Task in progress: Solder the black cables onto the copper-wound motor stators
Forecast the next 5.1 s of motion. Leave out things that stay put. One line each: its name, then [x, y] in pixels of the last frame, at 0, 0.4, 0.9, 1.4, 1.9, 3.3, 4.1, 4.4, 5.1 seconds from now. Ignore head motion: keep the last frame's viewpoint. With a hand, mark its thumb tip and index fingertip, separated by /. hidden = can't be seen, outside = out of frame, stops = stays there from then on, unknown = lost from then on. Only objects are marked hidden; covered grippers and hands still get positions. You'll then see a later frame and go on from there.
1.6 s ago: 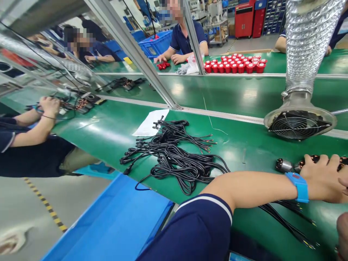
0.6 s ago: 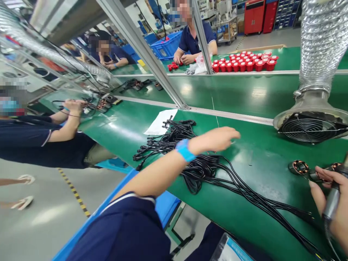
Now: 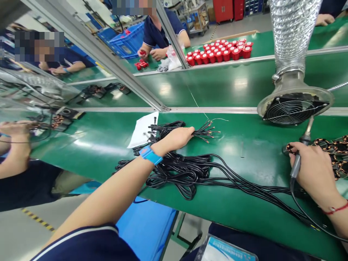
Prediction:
soldering iron: [300, 154] [305, 154] [317, 156] [312, 157] [315, 154] hidden hidden hidden [297, 163]
copper-wound motor stator: [289, 150] [292, 149] [301, 154] [292, 153] [293, 153] hidden hidden hidden [283, 155]
bundle of thin black cables: [171, 133] [207, 136] stops
silver solder wire: [206, 115] [206, 115] [202, 103] [207, 101] [221, 111] [224, 121] [215, 118] [211, 119] [221, 119]
left hand: [193, 135]/[192, 137] [233, 153]/[232, 156] [229, 126]/[230, 124] [229, 130]/[232, 132] [244, 152]/[240, 153] [284, 152]/[274, 151] [282, 148]/[279, 150] [276, 142]/[274, 144] [274, 149]/[271, 154]
right hand: [290, 154]/[289, 147] [293, 155]/[294, 144] [306, 158]/[303, 148] [304, 160]/[297, 151] [293, 155]/[305, 142] unknown

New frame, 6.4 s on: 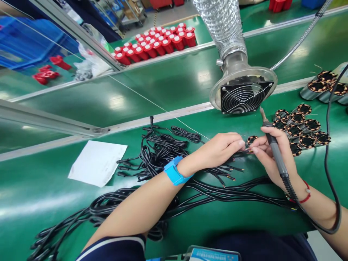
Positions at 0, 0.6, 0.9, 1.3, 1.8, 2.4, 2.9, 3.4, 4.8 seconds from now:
soldering iron: [275, 149] [272, 148] [268, 142] [284, 147] [277, 159] [276, 158] [270, 152] [264, 148] [271, 151]
coiled black cable: [186, 134] [184, 133] [178, 132] [179, 134] [182, 135] [182, 136] [183, 135] [183, 135] [183, 133]
silver solder wire: [184, 124] [183, 123] [178, 126] [176, 131] [178, 133] [179, 135] [180, 135] [180, 133] [185, 126]
left hand: [246, 142]/[242, 154] [242, 147]/[240, 151] [234, 140]/[234, 143] [231, 145]/[232, 148] [232, 145]/[233, 149] [232, 145]/[233, 148] [232, 144]/[234, 147] [234, 143]/[235, 146] [235, 149]/[237, 152]
right hand: [252, 149]/[261, 130] [253, 149]/[257, 130] [256, 145]/[255, 127] [268, 149]/[274, 138] [262, 158]/[263, 152] [262, 158]/[262, 150] [255, 152]/[258, 129] [250, 151]/[247, 133] [255, 149]/[253, 127]

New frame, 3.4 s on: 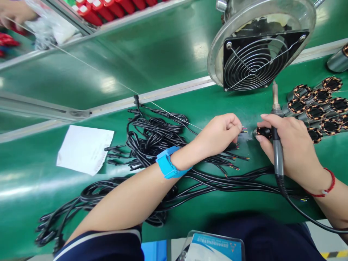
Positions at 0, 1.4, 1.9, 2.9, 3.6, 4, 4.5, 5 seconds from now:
soldering iron: [277, 134] [290, 139] [306, 174] [302, 163] [283, 133] [276, 133] [278, 134] [286, 136]
silver solder wire: [171, 115] [176, 106] [180, 108] [180, 110] [178, 110] [179, 110] [179, 112] [187, 101]
left hand: [238, 128]/[240, 132] [241, 135]/[243, 139] [240, 137]/[242, 141] [239, 136]/[242, 140] [240, 135]/[243, 140] [242, 136]/[245, 140] [247, 135]/[247, 137] [249, 137]/[254, 142]
right hand: [258, 138]/[257, 116] [267, 136]/[268, 107] [284, 173]/[297, 163] [277, 165]/[292, 147] [259, 141]/[265, 118] [258, 137]/[258, 118] [257, 142]/[263, 119] [259, 140]/[269, 118]

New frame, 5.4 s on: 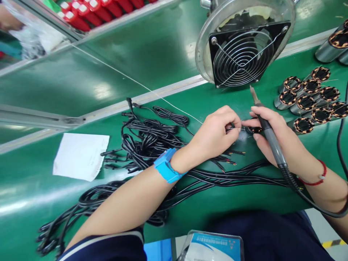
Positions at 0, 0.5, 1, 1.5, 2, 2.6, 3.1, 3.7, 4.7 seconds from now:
soldering iron: [268, 130] [269, 126] [303, 139] [296, 162] [296, 162] [297, 148] [266, 126] [268, 127] [264, 124]
silver solder wire: [174, 106] [172, 112] [176, 110] [178, 112] [178, 113] [178, 113] [177, 113] [179, 106] [168, 119]
left hand: [234, 129]/[239, 134] [234, 131]/[238, 132] [235, 132]/[240, 135] [235, 131]/[239, 135] [235, 130]/[238, 134] [235, 130]/[238, 133] [235, 130]/[239, 133] [241, 128]/[246, 125] [244, 123]/[237, 128]
right hand: [256, 137]/[251, 109] [253, 129]/[245, 110] [278, 144]/[280, 115] [274, 160]/[276, 148] [274, 159]/[275, 148] [269, 144]/[267, 111] [252, 131]/[245, 114] [255, 130]/[250, 111] [247, 133]/[245, 110]

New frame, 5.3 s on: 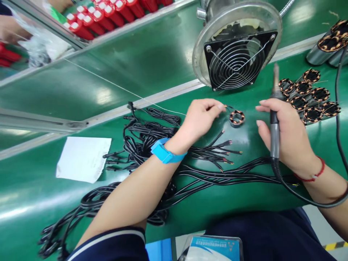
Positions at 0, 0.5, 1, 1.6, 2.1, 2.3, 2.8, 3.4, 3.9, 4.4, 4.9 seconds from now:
soldering iron: [275, 120] [277, 133] [266, 128] [265, 132] [267, 131] [269, 128] [269, 127] [288, 120] [284, 123] [278, 125] [276, 130]
copper-wound motor stator: [237, 118] [213, 99] stops
copper-wound motor stator: [276, 126] [264, 127] [253, 130] [252, 133] [255, 132] [256, 130] [254, 130] [250, 132] stops
coiled black cable: [165, 117] [152, 113] [152, 113] [152, 113] [152, 113] [152, 113] [152, 113] hidden hidden hidden hidden
coiled black cable: hidden hidden hidden hidden hidden hidden [165, 134] [149, 150] [150, 117] [154, 118] [154, 116]
silver solder wire: [162, 109] [162, 106] [164, 112] [158, 125] [163, 119] [170, 117] [163, 103] [113, 68] [147, 95] [152, 110] [159, 108]
left hand: [223, 106]/[226, 113] [235, 114]/[237, 121] [239, 129]/[240, 135] [236, 131]/[236, 132] [246, 126]/[246, 134] [251, 140]/[244, 145] [219, 144]/[218, 143] [197, 130]/[195, 133] [234, 128]/[229, 132] [240, 120]/[236, 130] [247, 135]/[245, 139]
right hand: [260, 123]/[258, 104] [270, 133]/[262, 124] [252, 138]/[250, 118] [250, 142]/[246, 128] [250, 139]/[251, 120] [251, 136]/[254, 116] [251, 137]/[254, 114] [262, 131]/[273, 99] [254, 126]/[265, 96] [247, 129]/[260, 103] [247, 134]/[258, 110]

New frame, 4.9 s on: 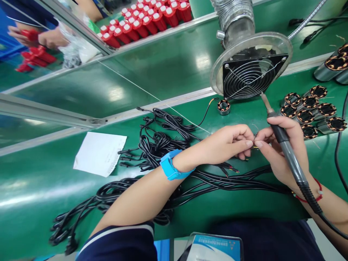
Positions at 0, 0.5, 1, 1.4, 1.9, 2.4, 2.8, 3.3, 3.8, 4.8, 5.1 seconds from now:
soldering iron: [283, 141] [276, 138] [287, 153] [281, 156] [281, 151] [284, 149] [266, 138] [267, 138] [273, 140] [271, 140] [266, 136]
left hand: [255, 143]/[252, 147] [239, 136]/[239, 140] [236, 134]/[236, 138] [235, 133]/[235, 137] [235, 132]/[235, 137] [235, 132]/[236, 137] [235, 132]/[237, 136] [238, 133]/[239, 135] [245, 139]/[244, 142] [242, 139]/[242, 144] [237, 138]/[240, 142]
right hand: [255, 143]/[267, 122] [261, 141]/[260, 121] [268, 154]/[270, 142] [264, 154]/[263, 147] [266, 152]/[267, 143] [263, 143]/[267, 123] [251, 138]/[248, 120] [252, 141]/[251, 123] [251, 142]/[257, 119] [251, 144]/[254, 119] [251, 137]/[247, 120]

